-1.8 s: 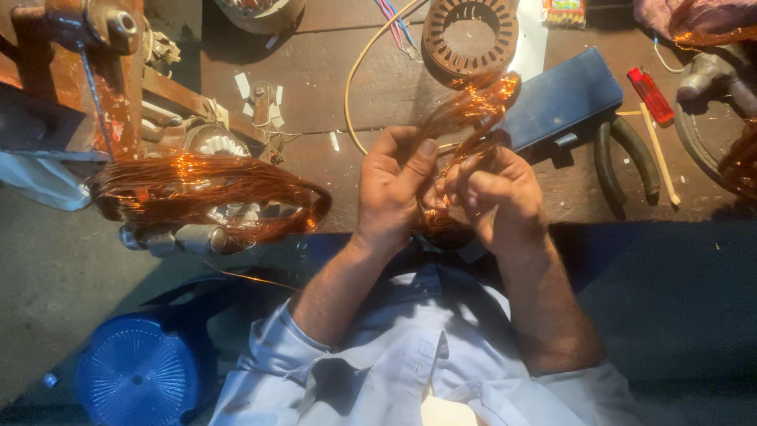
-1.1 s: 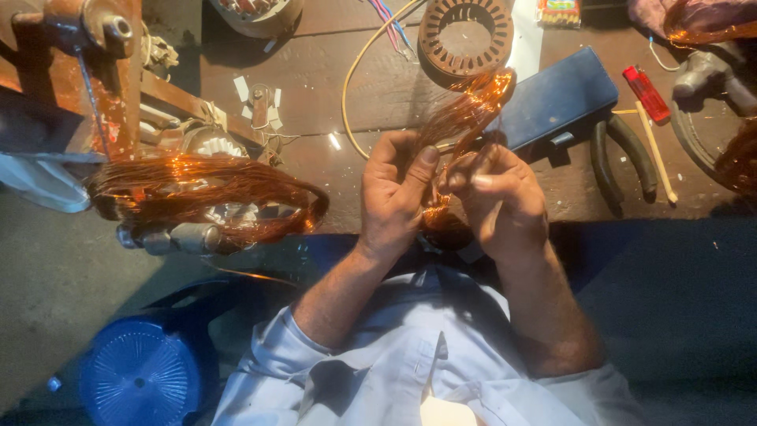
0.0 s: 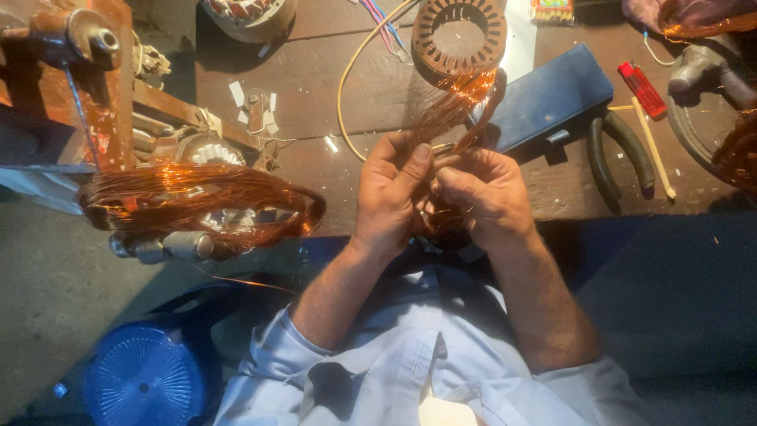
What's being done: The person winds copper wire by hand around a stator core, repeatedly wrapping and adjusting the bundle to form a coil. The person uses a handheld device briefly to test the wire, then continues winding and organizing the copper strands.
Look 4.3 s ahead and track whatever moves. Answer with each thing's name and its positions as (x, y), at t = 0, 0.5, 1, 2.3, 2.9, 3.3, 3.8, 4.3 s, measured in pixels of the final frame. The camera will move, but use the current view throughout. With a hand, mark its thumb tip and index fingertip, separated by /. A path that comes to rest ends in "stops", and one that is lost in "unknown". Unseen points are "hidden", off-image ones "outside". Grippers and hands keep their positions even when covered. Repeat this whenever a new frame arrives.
small copper wire coil: (451, 149) (449, 149) (451, 152) (457, 155) (459, 163) (448, 161) stops
left hand: (420, 151)/(424, 142) (420, 152)/(426, 144) (426, 153)/(430, 146) (427, 167)/(436, 159) (442, 180)/(448, 165) (413, 158)/(420, 151) (423, 161)/(431, 152) (416, 160)/(422, 157)
right hand: (449, 173)/(443, 161) (458, 176)/(444, 155) (456, 175)/(448, 167) (491, 150)/(475, 138) (477, 162)/(468, 156) (472, 174)/(467, 163) (481, 155)/(478, 169) (478, 167)/(476, 162)

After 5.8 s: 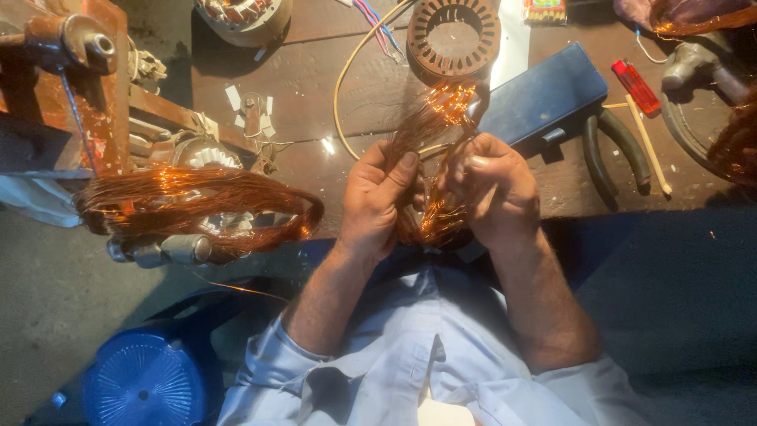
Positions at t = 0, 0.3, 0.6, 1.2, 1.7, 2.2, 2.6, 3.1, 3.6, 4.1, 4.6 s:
small copper wire coil: (439, 160) (438, 159) (437, 158) (437, 158) (439, 159) (440, 159) (441, 160) (439, 158) (440, 159) (445, 158) (436, 127)
left hand: (410, 155)/(414, 151) (409, 155)/(414, 153) (412, 157)/(417, 153) (412, 156)/(418, 151) (414, 158)/(420, 156) (416, 154)/(423, 152) (424, 163)/(435, 152) (422, 161)/(432, 153) (425, 164)/(435, 149) (419, 160)/(430, 155) (408, 106)/(414, 107)
right hand: (480, 156)/(469, 163) (474, 158)/(463, 154) (472, 159)/(458, 152) (462, 163)/(465, 155) (461, 165)/(453, 154) (495, 158)/(483, 157) (451, 166)/(449, 158) (455, 164)/(456, 154) (456, 165)/(455, 154) (495, 135)/(486, 145) (493, 97)/(485, 89)

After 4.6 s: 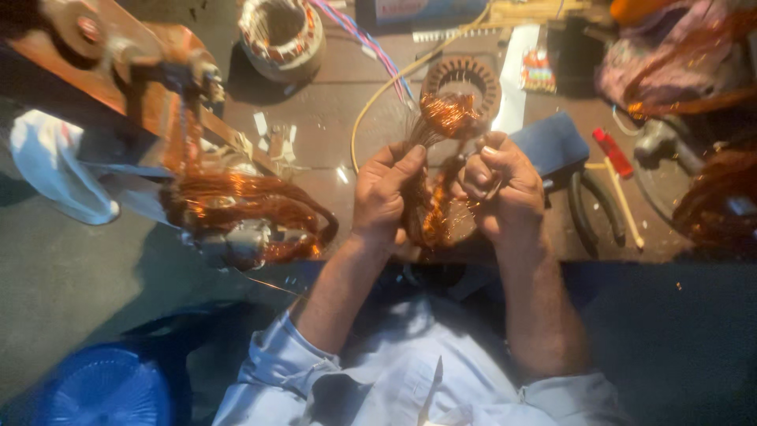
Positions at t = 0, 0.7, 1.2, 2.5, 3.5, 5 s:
small copper wire coil: (441, 168) (443, 110) (447, 68) (445, 65) (437, 66) (438, 65)
left hand: (418, 147)/(423, 149) (425, 100)/(431, 95) (417, 50)/(416, 38) (436, 31)/(447, 28) (430, 48)/(439, 39) (423, 44)/(429, 38)
right hand: (493, 147)/(486, 140) (463, 90)/(458, 85) (478, 32)/(467, 34) (466, 27)/(464, 24) (460, 38)/(450, 27) (454, 51)/(453, 30)

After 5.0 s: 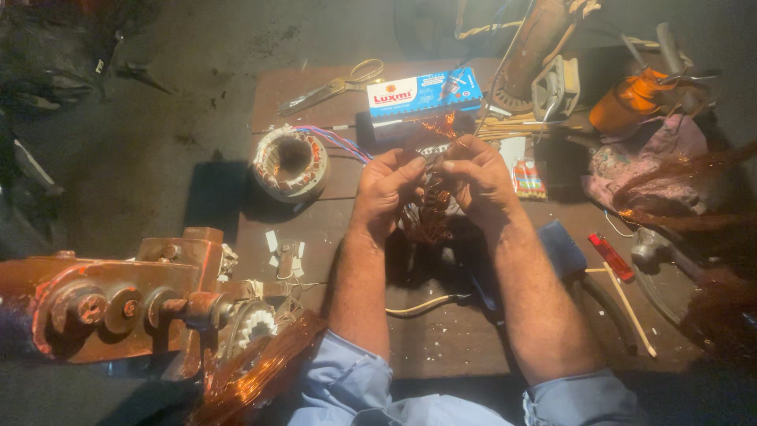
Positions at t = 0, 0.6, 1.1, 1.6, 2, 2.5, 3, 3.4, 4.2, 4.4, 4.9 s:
right hand: (448, 163)/(446, 144) (456, 177)/(449, 165) (456, 170)/(451, 163) (450, 173)/(440, 161) (444, 173)/(441, 166) (451, 177)/(447, 168) (452, 172)/(437, 160) (461, 162)/(453, 156) (448, 159)/(437, 159) (445, 162)/(439, 161) (450, 159)/(443, 160)

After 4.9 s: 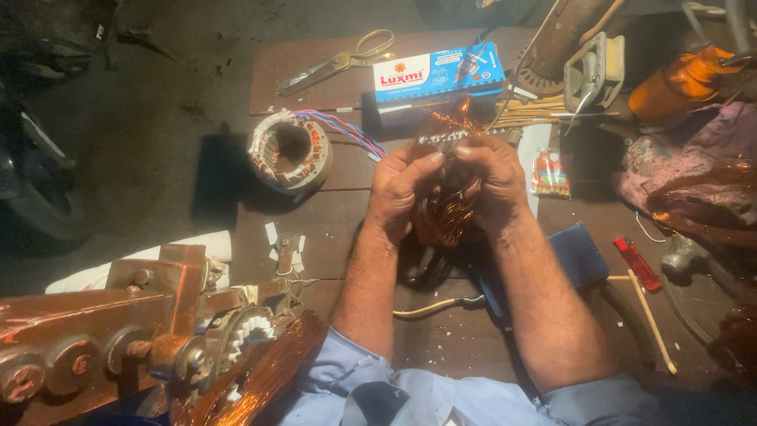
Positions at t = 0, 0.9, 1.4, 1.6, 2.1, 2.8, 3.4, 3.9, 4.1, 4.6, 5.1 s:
left hand: (436, 156)/(443, 145) (424, 150)/(429, 148) (418, 150)/(424, 146) (418, 150)/(421, 145) (427, 152)/(430, 145) (425, 155)/(429, 148) (430, 160)/(436, 152) (427, 155)/(434, 146) (427, 153)/(437, 147) (428, 156)/(436, 149) (419, 150)/(422, 152)
right hand: (464, 148)/(457, 148) (463, 150)/(450, 143) (465, 151)/(459, 148) (465, 153)/(464, 146) (462, 152)/(451, 143) (464, 150)/(458, 138) (470, 148)/(449, 126) (477, 143)/(462, 138) (473, 142)/(461, 134) (461, 148)/(456, 146) (467, 148)/(457, 149)

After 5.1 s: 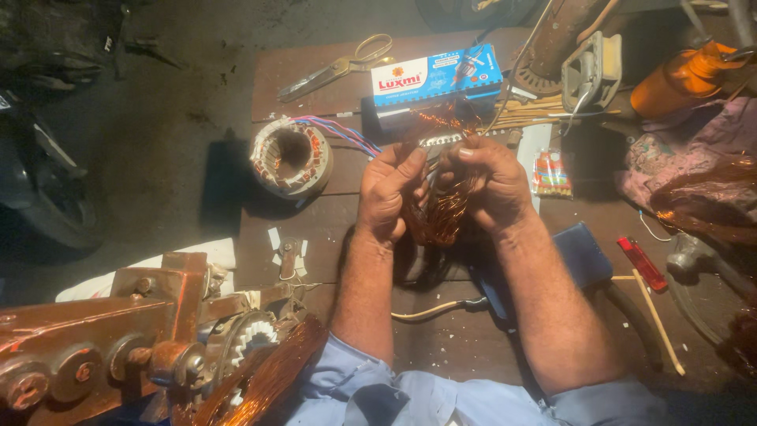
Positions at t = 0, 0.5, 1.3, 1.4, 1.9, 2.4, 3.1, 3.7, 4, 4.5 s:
small copper wire coil: (440, 175) (441, 176) (440, 175) (440, 175) (454, 170) stops
left hand: (419, 153)/(422, 155) (424, 157)/(429, 153) (419, 152)/(425, 149) (424, 153)/(432, 148) (433, 143)/(444, 146) (439, 141)/(450, 142) (451, 157)/(458, 150) (435, 148)/(446, 135) (433, 152)/(446, 139) (438, 153)/(446, 145)
right hand: (467, 149)/(458, 151) (456, 159)/(447, 155) (465, 159)/(457, 153) (460, 158)/(447, 151) (485, 144)/(472, 133) (476, 149)/(472, 147) (478, 146)/(477, 137) (485, 145)/(477, 146) (494, 141)/(487, 128) (473, 148)/(472, 141)

